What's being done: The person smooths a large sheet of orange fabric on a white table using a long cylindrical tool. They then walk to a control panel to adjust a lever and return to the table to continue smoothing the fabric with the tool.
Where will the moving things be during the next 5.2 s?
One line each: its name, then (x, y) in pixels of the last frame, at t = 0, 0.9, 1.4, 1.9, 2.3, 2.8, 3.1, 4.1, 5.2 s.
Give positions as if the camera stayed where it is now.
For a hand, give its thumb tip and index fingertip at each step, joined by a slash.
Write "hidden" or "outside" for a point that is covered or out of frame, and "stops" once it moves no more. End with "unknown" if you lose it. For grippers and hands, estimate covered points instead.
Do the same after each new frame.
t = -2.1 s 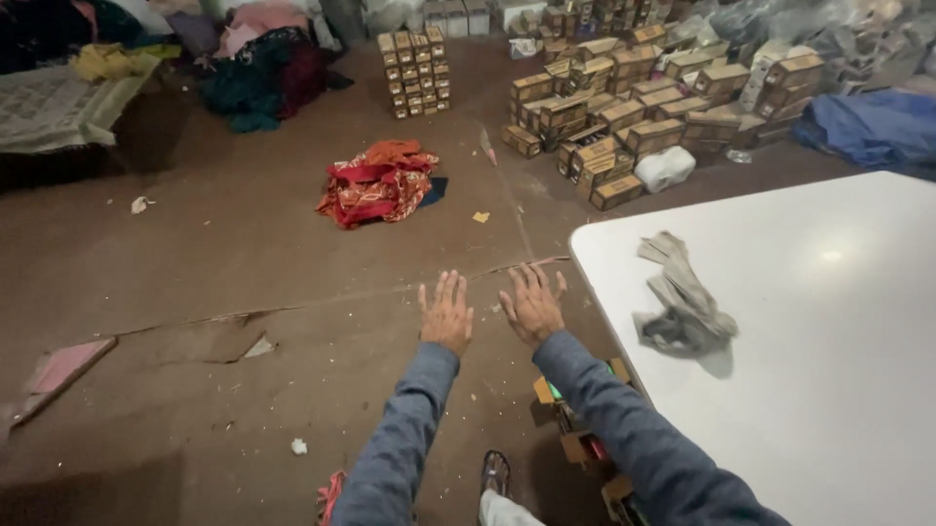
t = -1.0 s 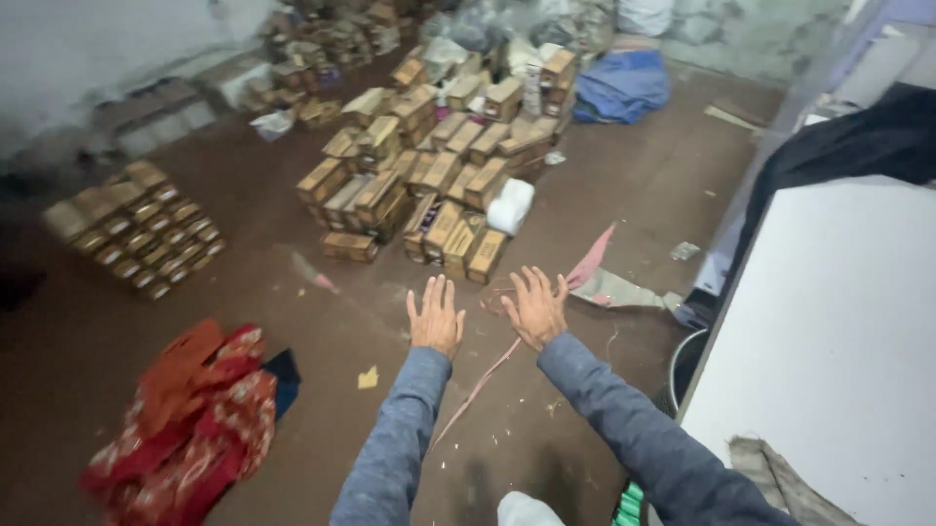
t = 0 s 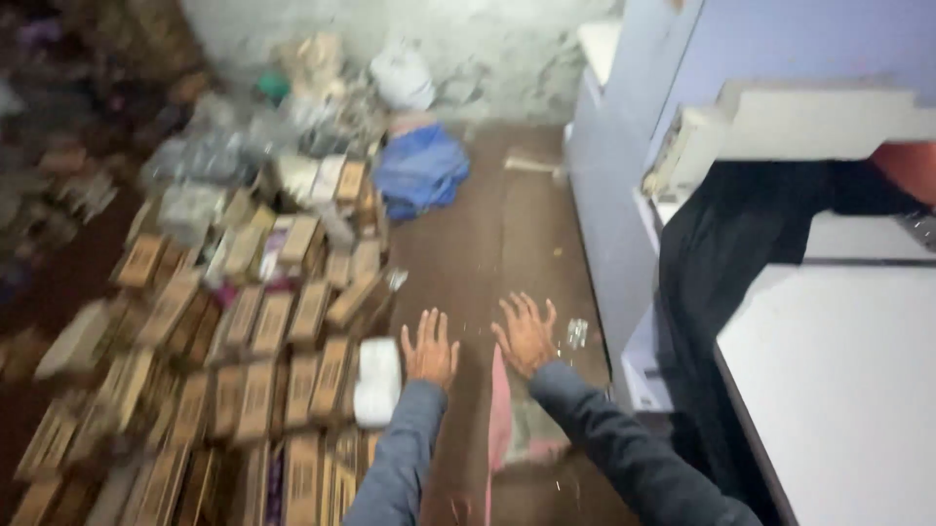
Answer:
left hand: (456, 333)/(444, 306) (478, 129)/(474, 112) (489, 73)/(486, 58) (494, 26)/(493, 16) (512, 3)/outside outside outside outside outside
right hand: (494, 313)/(502, 294) (497, 103)/(506, 98) (504, 57)/(513, 51) (507, 14)/(518, 11) outside outside outside outside outside

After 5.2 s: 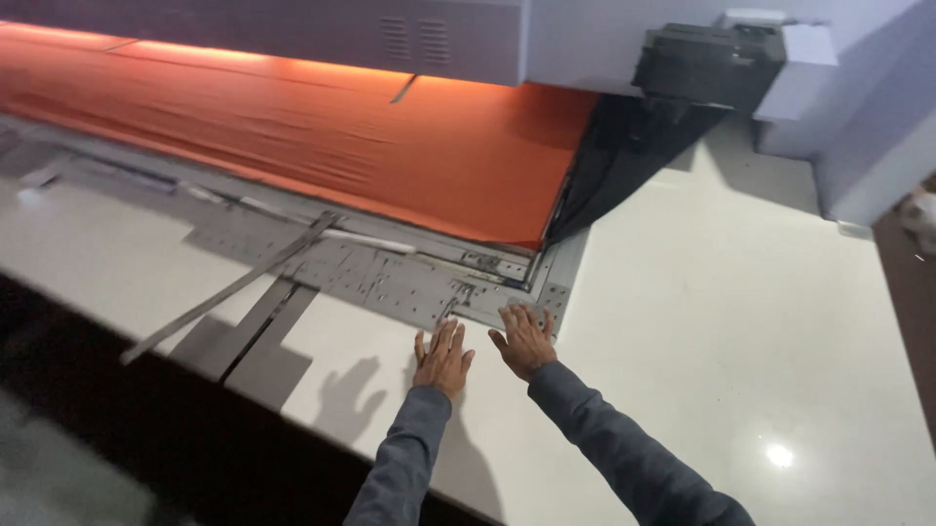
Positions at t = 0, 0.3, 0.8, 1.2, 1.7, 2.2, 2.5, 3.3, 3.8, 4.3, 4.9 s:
orange fabric sheet: (329, 146) (329, 146) (329, 146) (419, 101) (424, 103) (411, 117) (403, 116) (396, 107) (393, 109) (386, 102) (386, 104)
black cloth: (622, 158) (622, 158) (622, 158) (594, 166) (599, 180) (615, 183) stops
long metal clamp bar: (461, 269) (461, 269) (461, 269) (461, 269) (461, 269) (461, 269) (458, 266) (531, 230) (507, 235) (494, 227) (482, 237)
left hand: (475, 351)/(462, 329) (494, 301)/(491, 279) (536, 261)/(543, 245) (542, 269)/(546, 262) (530, 268)/(539, 266) (481, 246)/(484, 234) (476, 248)/(476, 245) (477, 244)/(480, 242) (479, 251)/(484, 238) (479, 259)/(473, 256) (481, 271)/(479, 268)
right hand: (489, 330)/(501, 312) (510, 280)/(521, 269) (542, 268)/(547, 241) (555, 224)/(567, 244) (561, 246)/(562, 267) (469, 262)/(476, 243) (450, 261)/(448, 253) (511, 228)/(516, 207) (497, 222)/(492, 212) (484, 210)/(481, 205) (477, 221)/(469, 217)

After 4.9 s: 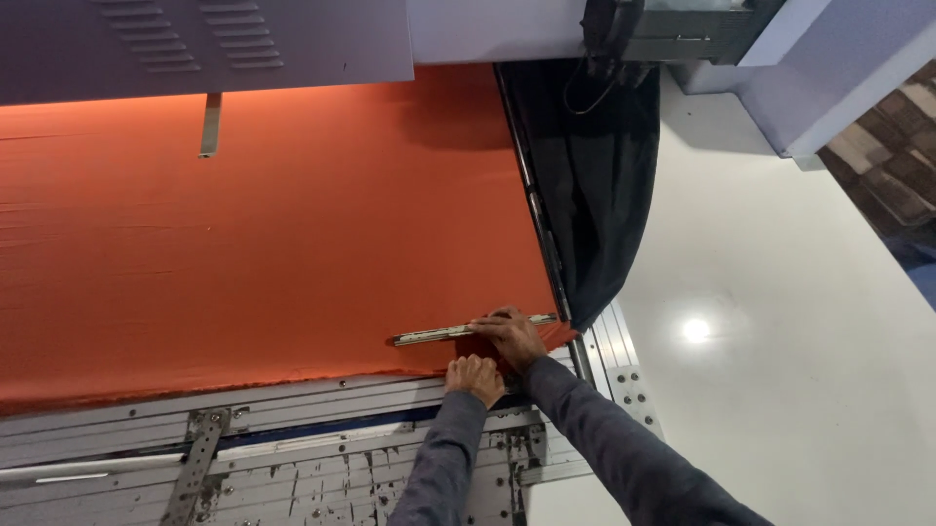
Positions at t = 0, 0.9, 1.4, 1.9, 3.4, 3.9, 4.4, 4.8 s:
orange fabric sheet: (285, 237) (298, 239) (316, 239) (363, 227) (339, 222) (344, 218) (357, 220) (357, 220)
long metal clamp bar: (475, 329) (473, 327) (473, 310) (473, 310) (473, 310) (476, 305) (446, 291) (443, 285)
left hand: (500, 377)/(488, 369) (487, 377)/(479, 372) (491, 355)/(483, 341) (586, 336)/(589, 315) (583, 342)/(584, 325) (486, 294)/(476, 289) (468, 300)/(465, 280) (531, 285)/(517, 257)
right hand: (484, 329)/(468, 327) (498, 326)/(480, 315) (598, 322)/(586, 319) (614, 328)/(609, 330) (526, 276)/(519, 249) (529, 275)/(522, 245) (533, 269)/(530, 236) (544, 249)/(542, 226)

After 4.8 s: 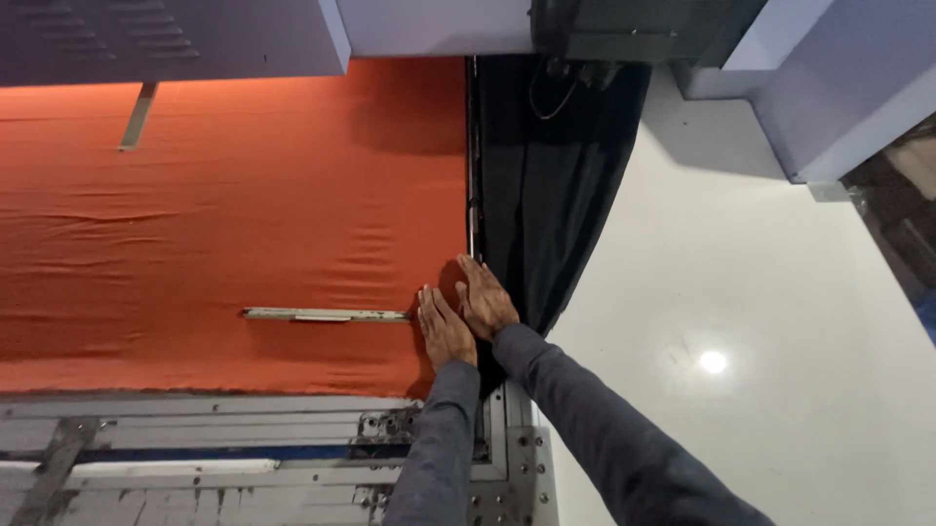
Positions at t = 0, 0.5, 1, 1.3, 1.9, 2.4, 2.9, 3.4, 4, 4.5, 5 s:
orange fabric sheet: (241, 237) (241, 237) (244, 236) (234, 237) (194, 238) (194, 238) (180, 233) (211, 226) (199, 237) (220, 236) (242, 237)
long metal clamp bar: (326, 314) (326, 314) (326, 314) (326, 314) (326, 314) (326, 314) (326, 314) (350, 325) (338, 351) (336, 385) (359, 388)
left hand: (447, 319)/(431, 286) (483, 314)/(464, 269) (486, 302)/(453, 272) (485, 293)/(448, 271) (487, 312)/(452, 290) (402, 402)/(401, 371) (377, 376)/(375, 367) (370, 363)/(369, 348) (381, 393)/(374, 391) (401, 403)/(385, 390) (397, 409)/(389, 383)
right hand: (454, 282)/(461, 254) (459, 283)/(465, 256) (444, 265)/(454, 228) (427, 258)/(433, 214) (431, 278)/(434, 239) (395, 351)/(410, 309) (387, 348)/(385, 317) (395, 337)/(376, 314) (357, 346)/(341, 346) (357, 383)/(342, 378) (376, 385)/(364, 380)

